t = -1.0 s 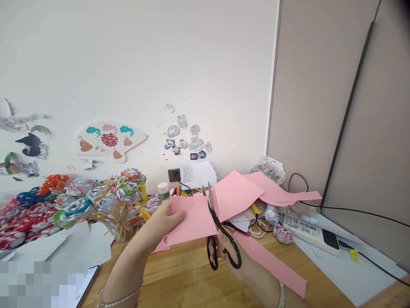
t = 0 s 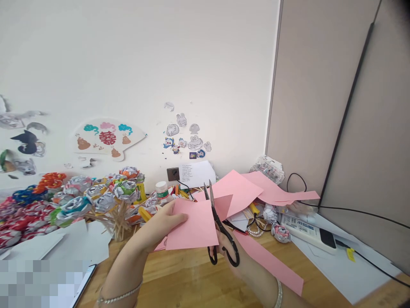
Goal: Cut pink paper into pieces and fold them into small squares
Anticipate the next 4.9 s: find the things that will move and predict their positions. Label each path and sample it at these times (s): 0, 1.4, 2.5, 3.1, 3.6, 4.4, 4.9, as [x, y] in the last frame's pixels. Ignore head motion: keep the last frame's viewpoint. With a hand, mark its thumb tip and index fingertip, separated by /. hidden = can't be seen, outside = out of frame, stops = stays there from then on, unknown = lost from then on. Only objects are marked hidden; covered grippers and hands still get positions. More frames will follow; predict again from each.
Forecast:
black-handled scissors: [218, 225] [190, 270] [191, 282] stops
pink paper piece: [191, 224] [169, 209] [185, 229] [206, 242] [210, 235] [209, 233] [207, 231]
pink paper piece: [223, 207] [218, 240] [215, 222] hidden hidden hidden hidden
left hand: [191, 215]/[193, 207] [168, 208]/[166, 210] [183, 226]/[184, 227] [202, 234]/[204, 232] [199, 230]/[201, 236] [197, 229]/[196, 237] [197, 228]/[196, 237]
right hand: [211, 228]/[204, 229] [205, 287]/[195, 265] [226, 213]/[227, 219] [214, 224]/[214, 220] [219, 219]/[220, 223] [219, 218]/[217, 223] [216, 225]/[212, 224]

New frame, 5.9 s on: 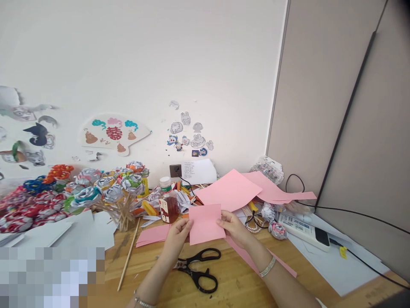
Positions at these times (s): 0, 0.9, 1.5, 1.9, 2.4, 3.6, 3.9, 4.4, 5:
pink paper piece: [206, 223] [207, 256] [204, 246] [201, 246] [201, 245] [196, 260] [195, 265] [201, 253] [203, 238]
left hand: [195, 220]/[197, 223] [211, 249]/[217, 254] [209, 241]/[212, 247] [209, 244]/[209, 245] [208, 246]/[209, 245] [207, 233]/[203, 244] [204, 231]/[199, 244] [205, 232]/[206, 239] [202, 231]/[196, 240]
right hand: [217, 221]/[211, 214] [213, 234]/[207, 238] [212, 229]/[207, 221] [211, 234]/[206, 222] [210, 236]/[205, 222] [207, 245]/[210, 249] [208, 248]/[211, 250] [211, 239]/[215, 243] [215, 227]/[218, 233]

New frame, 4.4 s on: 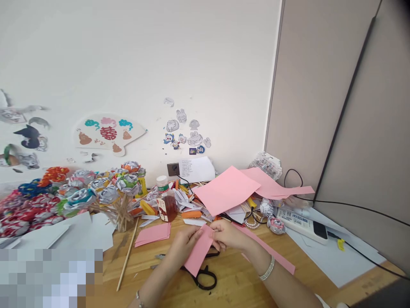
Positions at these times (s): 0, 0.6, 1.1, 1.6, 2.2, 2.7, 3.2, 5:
black-handled scissors: [199, 275] [199, 275] [199, 275] [199, 275] [199, 275] [199, 275] [199, 275] [186, 239]
pink paper piece: [199, 251] [202, 236] [202, 230] [193, 253] [198, 223] [185, 227] [193, 229] [164, 187]
left hand: [203, 230]/[205, 236] [200, 229]/[195, 238] [196, 227]/[193, 233] [201, 232]/[198, 244] [190, 226]/[193, 220] [194, 223]/[194, 217] [198, 224]/[198, 223] [162, 192]/[163, 191]
right hand: [209, 237]/[213, 240] [213, 224]/[216, 230] [214, 221]/[218, 227] [204, 241]/[206, 246] [210, 217]/[216, 227] [200, 230]/[202, 236] [203, 235]/[206, 240] [200, 267]/[195, 235]

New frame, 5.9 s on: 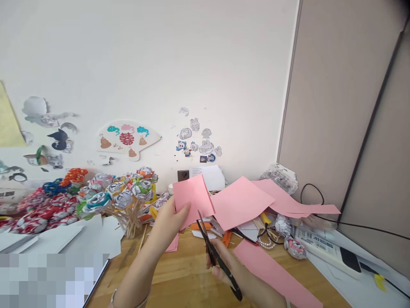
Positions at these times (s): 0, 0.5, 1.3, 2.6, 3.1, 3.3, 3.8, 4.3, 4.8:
black-handled scissors: [212, 250] [213, 247] [216, 241] [213, 247] [213, 242] [213, 242] [214, 240] [243, 215] [250, 213]
pink paper piece: [193, 199] [204, 204] [206, 204] [197, 199] [199, 200] [199, 201] [199, 201] [219, 214] [224, 217]
left hand: [192, 204]/[189, 206] [201, 208]/[199, 213] [203, 208]/[199, 215] [189, 201]/[184, 214] [195, 201]/[190, 212] [196, 201]/[190, 212] [195, 200]/[192, 211] [208, 213]/[206, 223] [219, 217]/[216, 223]

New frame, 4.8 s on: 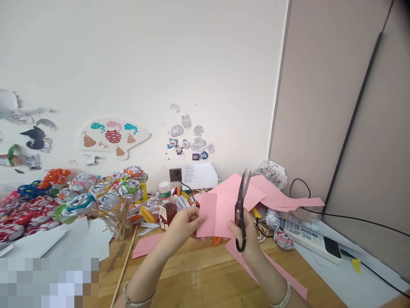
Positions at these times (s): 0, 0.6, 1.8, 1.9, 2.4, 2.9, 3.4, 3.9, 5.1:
pink paper piece: [215, 215] [215, 215] [211, 225] [212, 224] [211, 224] [210, 223] [208, 217] stops
left hand: [210, 215]/[207, 221] [209, 216]/[206, 222] [210, 222]/[212, 232] [211, 222]/[213, 231] [211, 225]/[211, 231] [210, 224]/[210, 230] [208, 219]/[205, 233] stops
right hand: [229, 220]/[231, 209] [229, 221]/[231, 207] [227, 228]/[225, 212] [227, 227]/[226, 212] [226, 227]/[223, 211] [224, 227]/[222, 211] [223, 227]/[224, 212] [223, 229]/[223, 212] [227, 222]/[228, 209]

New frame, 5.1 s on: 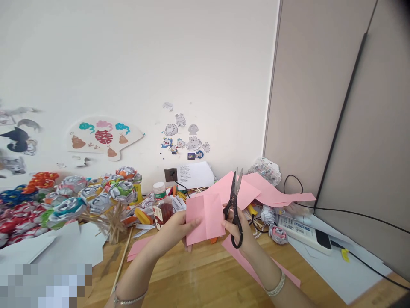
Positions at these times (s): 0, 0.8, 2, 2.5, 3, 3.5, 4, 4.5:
black-handled scissors: [234, 207] [213, 239] hidden hidden [207, 242] [207, 242] [211, 253] [216, 248]
pink paper piece: [205, 218] [164, 194] [192, 203] [192, 201] [192, 204] [194, 205] [168, 212] [190, 200]
left hand: [204, 221]/[202, 231] [166, 198]/[162, 216] [191, 206]/[188, 221] [190, 205]/[187, 222] [190, 207]/[186, 223] [192, 208]/[188, 229] [171, 210]/[172, 222] [188, 206]/[186, 230]
right hand: [222, 220]/[224, 207] [206, 252]/[204, 227] unknown

